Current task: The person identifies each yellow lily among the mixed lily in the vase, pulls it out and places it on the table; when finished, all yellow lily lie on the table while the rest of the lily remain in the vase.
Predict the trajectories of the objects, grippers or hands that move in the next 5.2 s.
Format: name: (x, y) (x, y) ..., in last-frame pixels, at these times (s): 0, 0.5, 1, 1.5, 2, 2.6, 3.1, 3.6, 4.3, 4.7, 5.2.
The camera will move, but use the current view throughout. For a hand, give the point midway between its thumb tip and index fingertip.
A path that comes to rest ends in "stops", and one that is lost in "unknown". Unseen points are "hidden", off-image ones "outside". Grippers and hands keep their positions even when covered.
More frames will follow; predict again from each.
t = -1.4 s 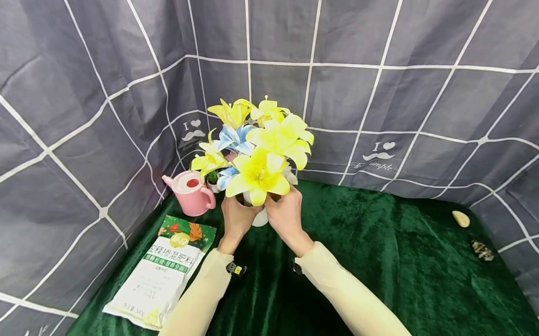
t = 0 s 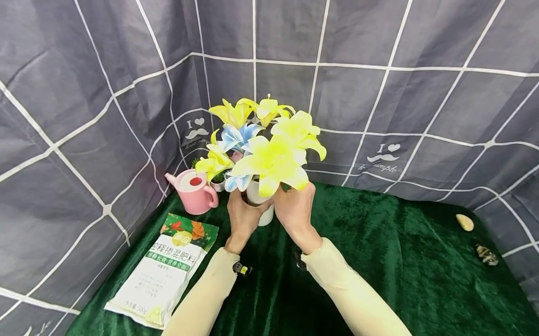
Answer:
yellow lily with short stem: (271, 166) (271, 175) (350, 173) (465, 174) (470, 190) (448, 210) stops
right hand: (274, 168) (277, 181) (328, 170) (418, 183) (456, 207) (441, 226) (441, 229) (436, 210) (311, 171) (290, 159) (288, 157)

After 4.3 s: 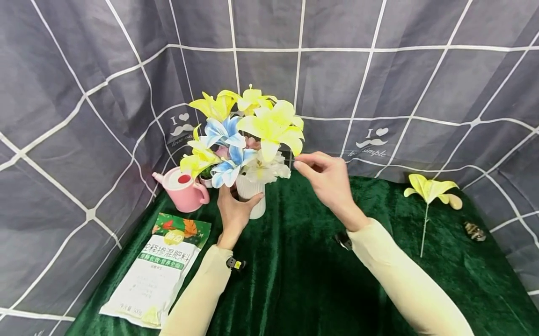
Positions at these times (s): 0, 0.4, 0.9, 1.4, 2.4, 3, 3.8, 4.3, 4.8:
yellow lily with long stem: (279, 126) (278, 128) (278, 127) (278, 126) (283, 125) (293, 126) (331, 119) (349, 111) (379, 106)
right hand: (298, 161) (276, 151) (275, 149) (273, 147) (274, 143) (290, 135) (302, 132) (321, 126) (348, 119)

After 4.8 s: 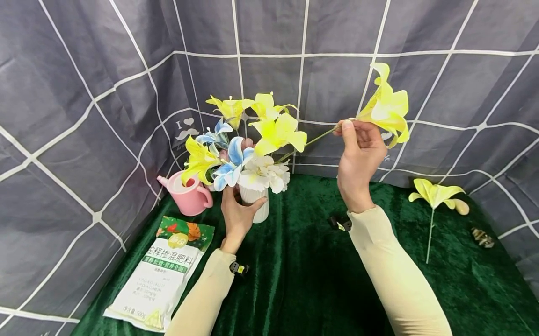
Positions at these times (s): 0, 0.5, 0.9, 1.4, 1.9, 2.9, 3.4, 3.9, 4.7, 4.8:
yellow lily with long stem: (381, 110) (446, 107) (462, 112) (424, 163) (408, 181) (400, 188) stops
right hand: (350, 123) (402, 118) (435, 136) (421, 181) (409, 199) (410, 197) (367, 170) (299, 151) (272, 159) (272, 158)

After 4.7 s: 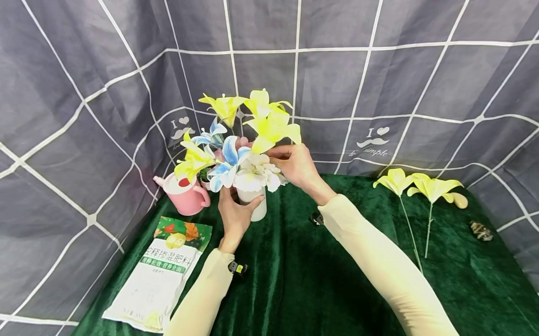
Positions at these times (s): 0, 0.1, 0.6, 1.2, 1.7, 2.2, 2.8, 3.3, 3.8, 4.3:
yellow lily with long stem: (273, 131) (273, 130) (281, 126) (285, 125) (282, 122) (287, 125) (303, 118) (304, 111) (346, 105) (392, 100)
right hand: (268, 157) (268, 156) (271, 155) (274, 153) (271, 152) (273, 151) (281, 143) (287, 139) (314, 127) (349, 118)

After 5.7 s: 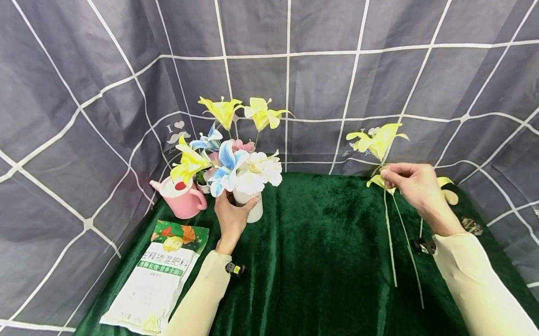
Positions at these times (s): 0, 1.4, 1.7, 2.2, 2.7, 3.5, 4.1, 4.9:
yellow lily with long stem: (379, 145) (358, 180) stops
yellow lily with long stem: (262, 116) (262, 116) (262, 116) (262, 116) (262, 116) (261, 114) (269, 112) (280, 99)
right hand: (383, 172) (368, 202) (369, 193) (339, 163) (286, 142) (257, 144) (260, 142) (268, 129)

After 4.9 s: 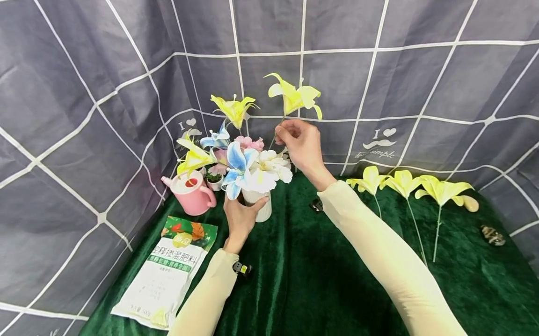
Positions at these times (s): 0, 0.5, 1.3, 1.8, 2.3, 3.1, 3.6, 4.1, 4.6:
yellow lily with long stem: (294, 99) (329, 88) (393, 79) (460, 74) (482, 68) (350, 147) (338, 170) (341, 180) (340, 180)
right hand: (279, 128) (302, 115) (350, 102) (402, 95) (427, 109) (354, 175) (346, 193) (349, 201) (348, 203)

